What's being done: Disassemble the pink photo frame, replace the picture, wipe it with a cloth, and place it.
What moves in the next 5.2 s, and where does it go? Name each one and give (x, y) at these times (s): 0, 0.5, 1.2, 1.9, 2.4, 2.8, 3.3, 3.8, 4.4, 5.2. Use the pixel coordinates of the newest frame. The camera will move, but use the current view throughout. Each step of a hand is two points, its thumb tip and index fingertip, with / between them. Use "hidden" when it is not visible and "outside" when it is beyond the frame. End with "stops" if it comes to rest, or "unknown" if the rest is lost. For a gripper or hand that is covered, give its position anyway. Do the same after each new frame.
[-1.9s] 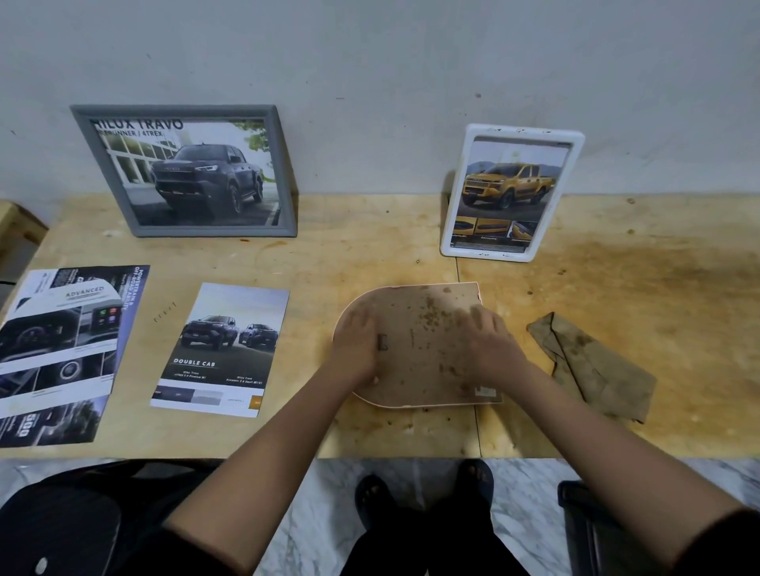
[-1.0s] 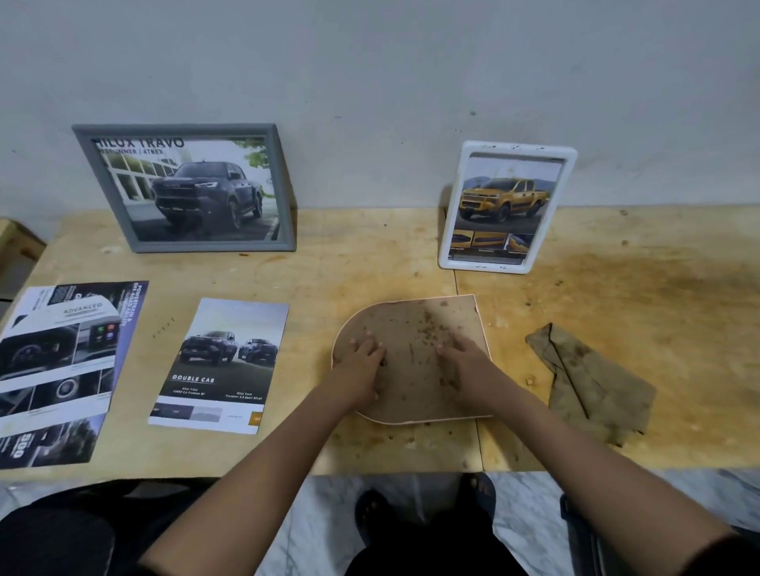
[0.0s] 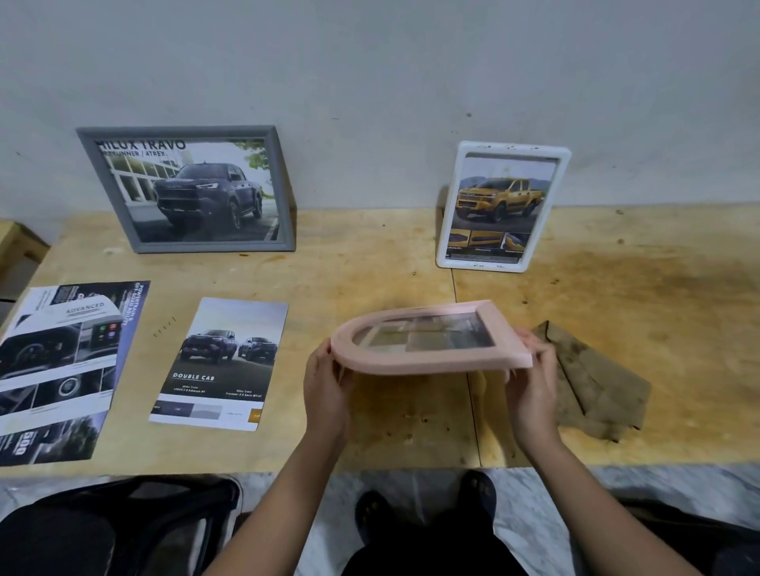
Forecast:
pink arched photo frame: (430, 337) (412, 369) (413, 373) (413, 370) stops
brown cloth: (596, 384) (596, 377) (519, 327) (401, 356) (396, 400) (388, 399) (396, 418) (413, 406) (475, 428) (494, 439)
left hand: (333, 349)/(339, 338) (332, 387)/(338, 362) (338, 402)/(333, 377) (337, 405)/(330, 379) (339, 406)/(340, 396) (341, 404)/(332, 380) (338, 408)/(336, 391) (333, 363)/(335, 363) (331, 367)/(328, 355) (344, 377)/(333, 364)
right hand: (517, 346)/(513, 346) (539, 352)/(561, 333) (527, 312)/(525, 306) (374, 333)/(366, 319) (357, 384)/(341, 387) (365, 355)/(348, 353) (347, 388)/(337, 379) (363, 419)/(352, 402) (442, 443)/(413, 425) (489, 414)/(487, 391)

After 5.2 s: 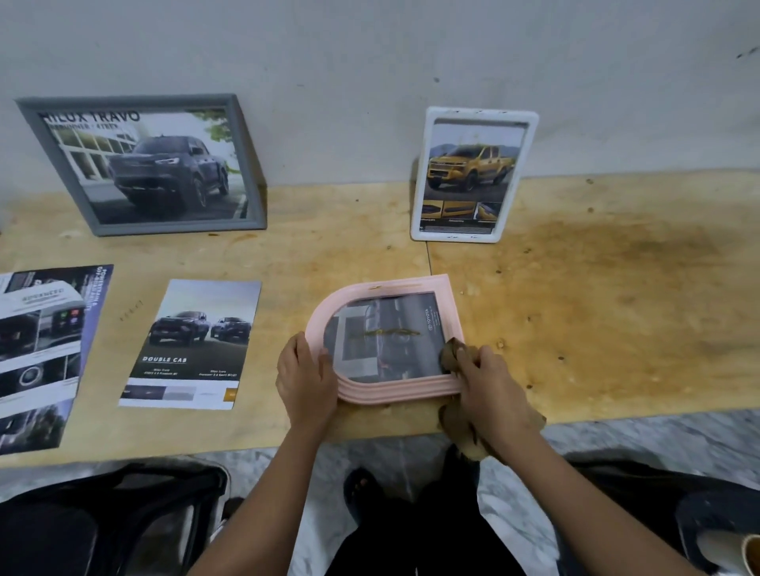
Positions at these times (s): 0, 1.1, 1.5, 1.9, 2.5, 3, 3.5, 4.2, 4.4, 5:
brown cloth: (469, 404) (439, 341) (409, 348) (351, 362) (377, 333) (418, 318) (435, 323) (456, 403) (456, 346) (444, 350)
right hand: (464, 380)/(462, 358) (440, 288)/(438, 289) (389, 288)/(388, 290) (329, 309)/(325, 317) (338, 309)/(333, 307) (416, 251)/(413, 261) (442, 312)/(435, 282) (479, 384)/(455, 367) (476, 330)/(459, 307) (464, 329)/(453, 331)

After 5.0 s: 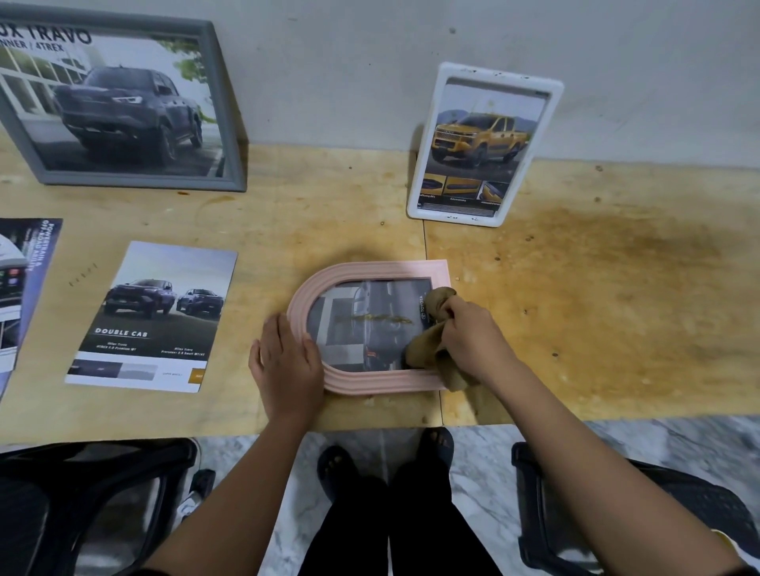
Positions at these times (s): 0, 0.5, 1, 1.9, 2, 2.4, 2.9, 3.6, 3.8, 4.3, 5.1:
brown cloth: (436, 341) (466, 391) (401, 309) (398, 360) (410, 338) (368, 325) (436, 309) (411, 335) (344, 345) (440, 346) (506, 320)
right hand: (459, 320)/(447, 321) (485, 354)/(465, 352) (408, 316)/(407, 288) (417, 344)/(396, 358) (414, 313)/(394, 321) (374, 338)/(361, 330) (445, 280)/(428, 256) (424, 315)/(415, 313) (348, 356)/(341, 358) (471, 355)/(446, 334) (499, 333)/(508, 301)

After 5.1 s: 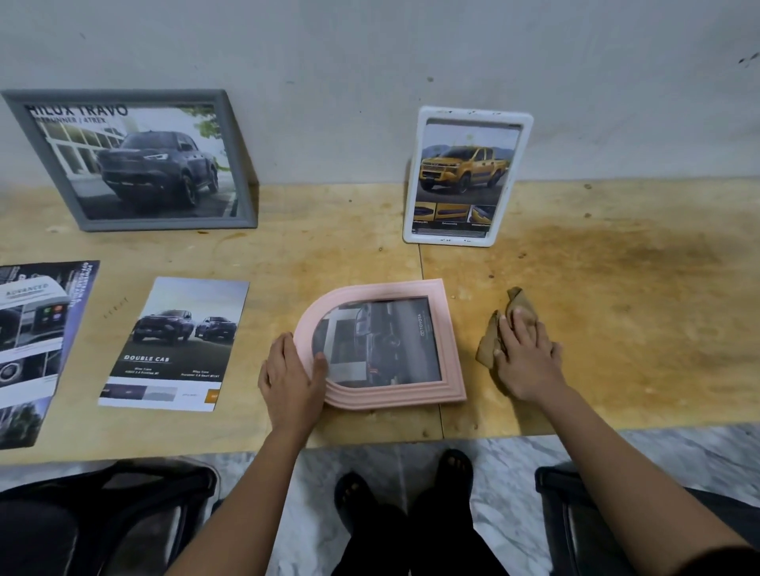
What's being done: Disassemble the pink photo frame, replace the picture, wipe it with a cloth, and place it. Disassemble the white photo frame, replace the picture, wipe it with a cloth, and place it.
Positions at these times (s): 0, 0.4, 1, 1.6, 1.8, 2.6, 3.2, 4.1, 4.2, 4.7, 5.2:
pink arched photo frame: (379, 344) (378, 345) (368, 301) (345, 211) (331, 197) (334, 181) (323, 159) (320, 151) stops
white photo frame: (464, 177) (464, 177) (464, 177) (464, 177) (464, 177) (464, 177) (464, 177) (459, 212) (442, 226) (369, 312) (365, 321)
brown backing board with stand: hidden hidden hidden hidden hidden hidden hidden (480, 217) (447, 222) (371, 310) (365, 319)
left hand: (319, 352)/(290, 335) (329, 370)/(296, 358) (281, 287)/(287, 277) (316, 276)/(308, 262) (301, 270)/(296, 251) (292, 225)/(288, 214) (312, 210)/(302, 196) (407, 136)/(414, 128) (387, 155)/(392, 148) (309, 263)/(317, 255) (329, 356)/(282, 325)
right hand: (495, 346)/(503, 315) (444, 354)/(442, 325) (452, 305)/(450, 284) (415, 284)/(416, 269) (389, 267)/(391, 250) (365, 234)/(370, 222) (385, 274)/(401, 248) (508, 269)/(509, 265) (500, 282)/(503, 279) (423, 363)/(427, 362) (331, 303)/(328, 272)

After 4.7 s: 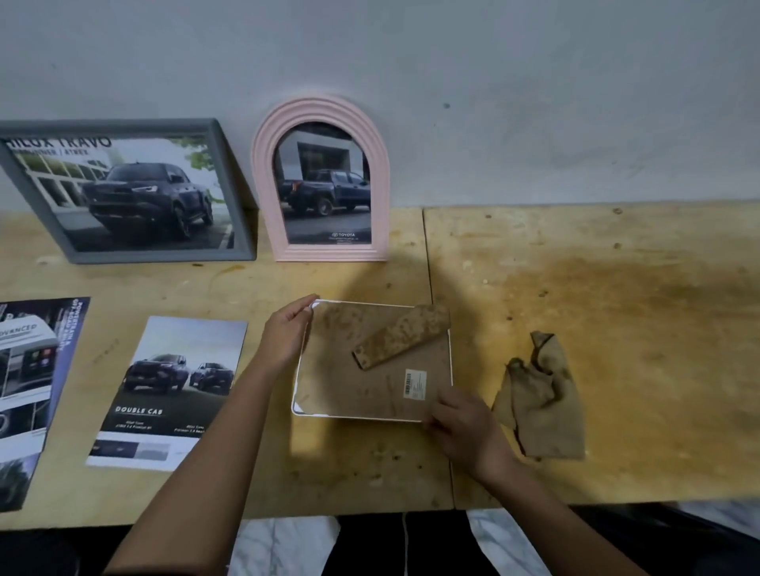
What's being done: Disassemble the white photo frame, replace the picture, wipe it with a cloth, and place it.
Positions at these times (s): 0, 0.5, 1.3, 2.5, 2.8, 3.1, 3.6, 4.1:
white photo frame: (374, 361) (368, 375) (369, 384) (380, 390) (377, 390) (384, 392) (389, 379) (389, 381)
brown backing board with stand: (375, 361) (379, 371) (388, 376) (407, 373) (399, 361) (400, 338) (530, 284) (528, 282)
left hand: (309, 306)/(318, 295) (328, 426)/(279, 376) (324, 424)/(286, 384) (333, 428)/(302, 386) (334, 428)/(301, 385) (339, 418)/(295, 377) (342, 418)/(298, 372) (342, 420)/(298, 378)
right hand: (432, 423)/(436, 424) (332, 357)/(330, 317) (322, 370)/(291, 319) (322, 367)/(309, 360) (333, 364)/(318, 355) (318, 305)/(306, 302) (575, 325)/(580, 304) (545, 335)/(573, 330)

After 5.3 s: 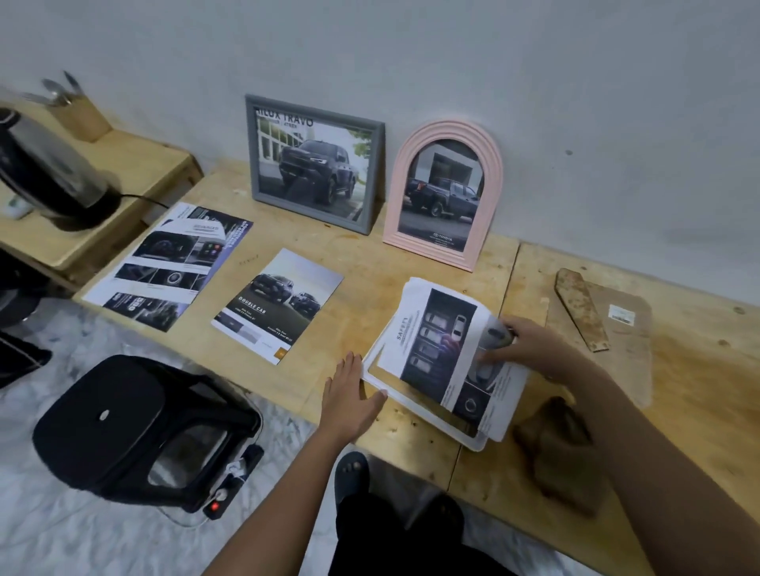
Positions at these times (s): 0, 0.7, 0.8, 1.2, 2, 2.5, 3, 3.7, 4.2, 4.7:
white photo frame: (433, 378) (436, 360) stops
brown backing board with stand: (600, 336) (600, 336) (600, 336) (600, 336) (600, 336) (600, 336) (600, 336) (600, 336) (600, 336) (586, 345)
yellow truck / Safety picture: (449, 354) (244, 245) (214, 242) (167, 259) (176, 267) (176, 267) (176, 267) (176, 267) (176, 267) hidden
Double Cab truck picture: (278, 305) (278, 305) (278, 305) (278, 305) (263, 303) (275, 256) (435, 367) (435, 366) (437, 358) (435, 358)
left hand: (385, 385)/(355, 348) (229, 300)/(218, 270) (182, 283)/(177, 265) (123, 273)/(125, 263) (256, 330)/(264, 296) (266, 259)/(296, 264) (381, 343)/(386, 338) (402, 379)/(408, 345) (438, 352)/(443, 316) (571, 367)/(562, 331)
right hand: (475, 356)/(485, 342) (258, 260)/(275, 258) (237, 267)/(244, 266) (171, 284)/(184, 288) (277, 319)/(300, 320) (298, 324)/(279, 285) (421, 426)/(417, 403) (435, 405)/(443, 389) (484, 385)/(485, 362) (631, 393)/(637, 397)

